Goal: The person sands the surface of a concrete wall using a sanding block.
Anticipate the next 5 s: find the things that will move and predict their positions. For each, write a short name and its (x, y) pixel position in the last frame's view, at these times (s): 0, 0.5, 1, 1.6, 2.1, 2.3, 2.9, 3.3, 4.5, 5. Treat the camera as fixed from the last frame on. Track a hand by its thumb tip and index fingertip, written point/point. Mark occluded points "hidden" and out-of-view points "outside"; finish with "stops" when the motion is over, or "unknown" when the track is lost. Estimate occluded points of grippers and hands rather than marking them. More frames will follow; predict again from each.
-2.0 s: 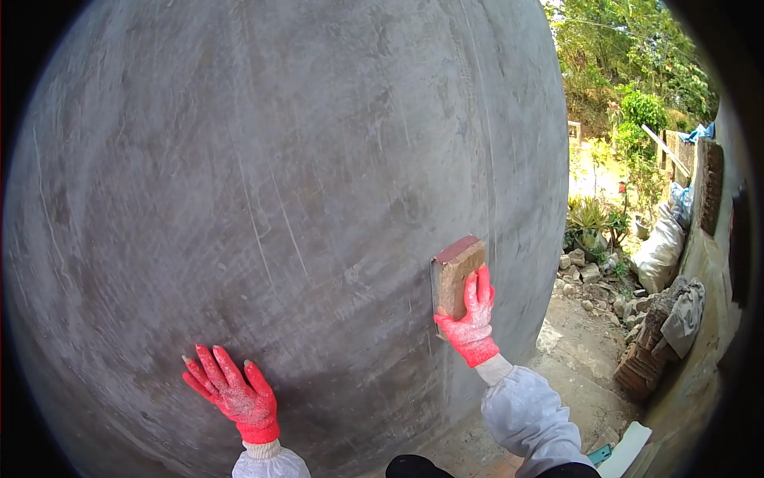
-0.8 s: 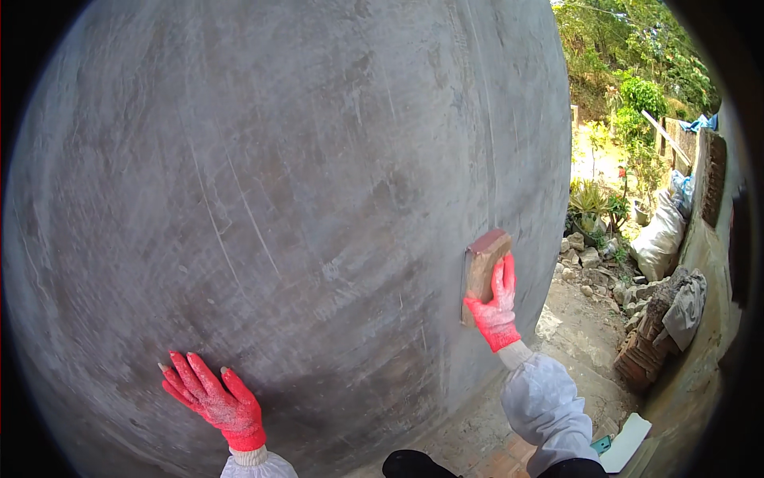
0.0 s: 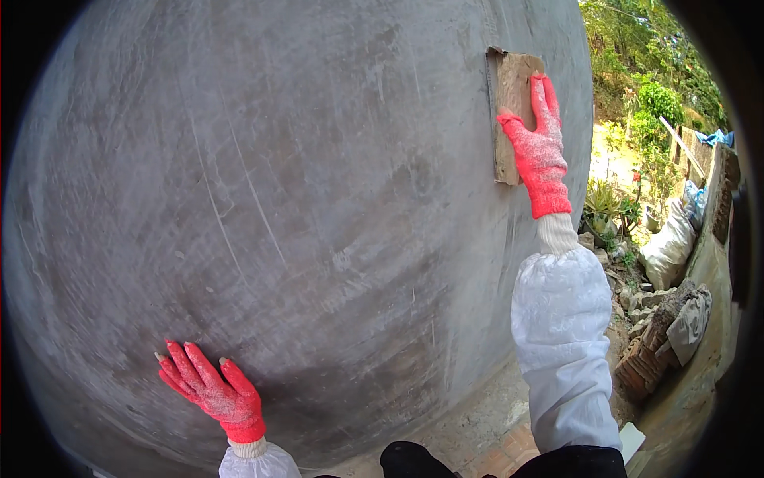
wooden sanding block: (516, 115) (492, 153) (446, 235) (409, 172) (368, 263) (357, 234) (329, 314) (277, 251) (211, 273) (227, 311)
left hand: (214, 361)/(184, 339) (218, 358)/(187, 337) (227, 361)/(196, 344) (254, 445)/(247, 439) (262, 470)/(251, 463) (264, 477)/(257, 467) outside/(244, 477) outside/(255, 470) (289, 437)/(246, 418) (296, 368)/(234, 356)
right hand: (491, 140)/(528, 95) (463, 177)/(506, 125) (421, 262)/(465, 207) (380, 212)/(423, 138) (345, 292)/(377, 232) (332, 267)/(369, 193) (313, 344)/(332, 305) (264, 293)/(270, 215) (213, 331)/(192, 261) (240, 349)/(213, 299)

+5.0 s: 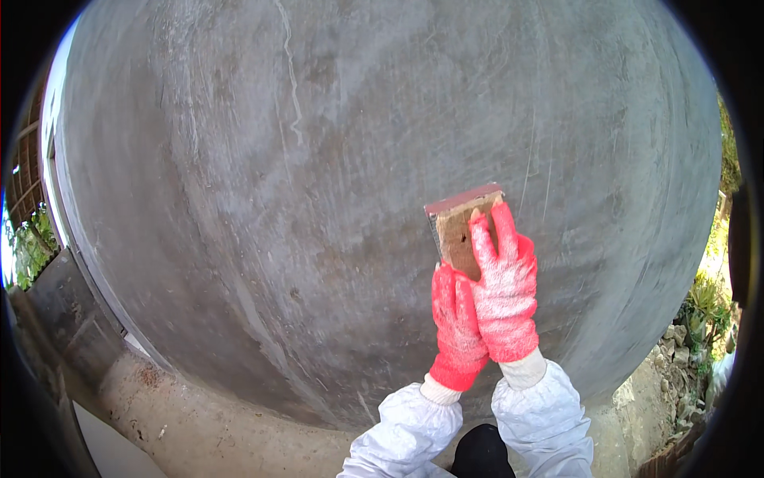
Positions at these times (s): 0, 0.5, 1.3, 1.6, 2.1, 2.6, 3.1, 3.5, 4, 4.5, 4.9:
wooden sanding block: (472, 243) (462, 232) (403, 280) (347, 222) (306, 193) (286, 231) (274, 273) (284, 297) (267, 253) (272, 279) (258, 255)
left hand: (492, 308)/(460, 278) (489, 262)/(464, 222) (433, 296)/(405, 270) (392, 250)/(358, 212) (352, 220)/(311, 179) (314, 245)/(275, 210) (296, 284)/(267, 254) (304, 302)/(273, 277) (289, 266)/(255, 235) (292, 294)/(260, 268) (279, 271)/(244, 242)
right hand: (462, 276)/(477, 227) (518, 311)/(512, 280) (502, 218)/(489, 186) (467, 165)/(453, 131) (460, 143)/(450, 106) (459, 139)/(452, 107) (462, 135)/(450, 102) (463, 133)/(451, 99) (468, 133)/(455, 101) (469, 140)/(459, 111) (464, 139)/(458, 112)

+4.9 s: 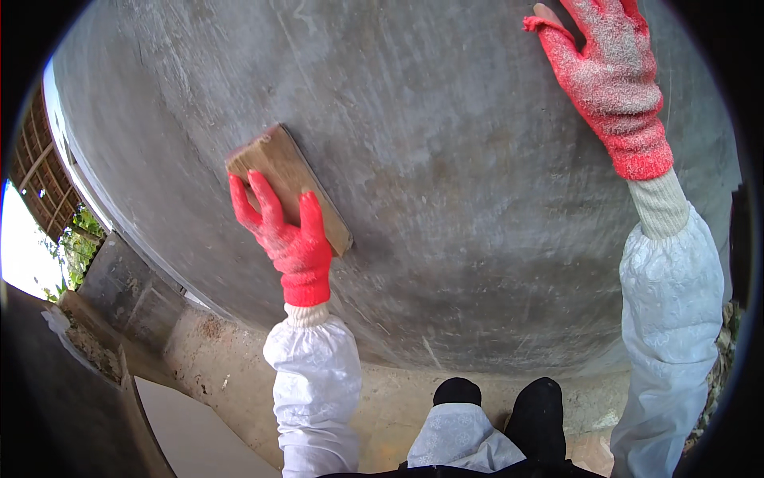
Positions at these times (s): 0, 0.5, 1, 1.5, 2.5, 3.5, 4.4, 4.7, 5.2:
wooden sanding block: (289, 194) (280, 158) (323, 254) (359, 289) (350, 185) (285, 100) (489, 190) (499, 228) (514, 174)
left hand: (319, 209)/(266, 182) (310, 167)/(253, 132) (344, 252)/(304, 232) (377, 284)/(340, 270) (376, 198)/(326, 161) (308, 95)/(239, 69) (519, 228)/(508, 186) (530, 254)/(507, 214) (483, 288)/(460, 242)

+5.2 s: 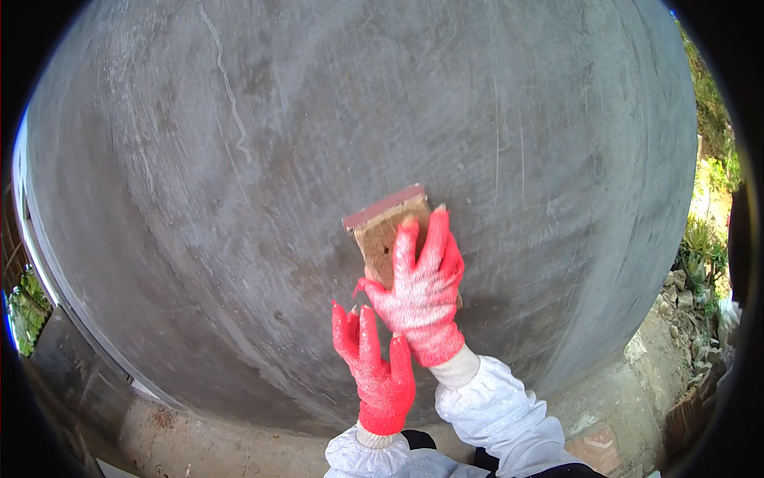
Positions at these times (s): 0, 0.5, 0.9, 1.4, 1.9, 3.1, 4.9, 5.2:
wooden sanding block: (400, 251) (471, 188) (472, 265) (504, 271) (535, 278) (634, 123) (569, 216) (636, 170)
left hand: (392, 338)/(364, 307) (370, 363)/(350, 333) (374, 328)/(346, 301) (344, 288)/(323, 262) (274, 285)/(247, 267) (312, 213)/(313, 178) (306, 203)/(313, 167) (310, 200)/(318, 164)
right hand: (373, 279)/(411, 223) (450, 225)/(482, 159) (467, 293)/(468, 252) (495, 296)/(502, 258) (527, 302)/(539, 267) (605, 114)/(638, 89) (575, 204)/(600, 169) (620, 169)/(651, 144)

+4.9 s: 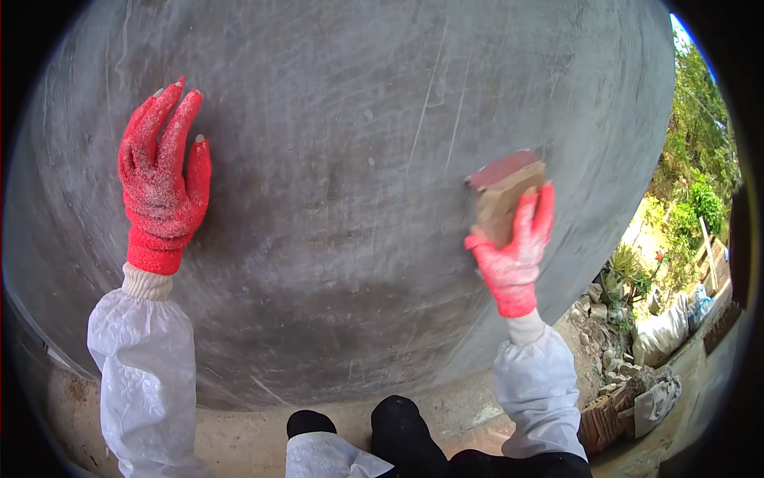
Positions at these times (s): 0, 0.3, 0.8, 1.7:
wooden sanding block: (505, 208) (591, 182) (575, 215) (497, 294)
right hand: (514, 197)/(554, 168) (574, 175)/(615, 162) (560, 213)/(602, 197) (479, 292)/(529, 271)

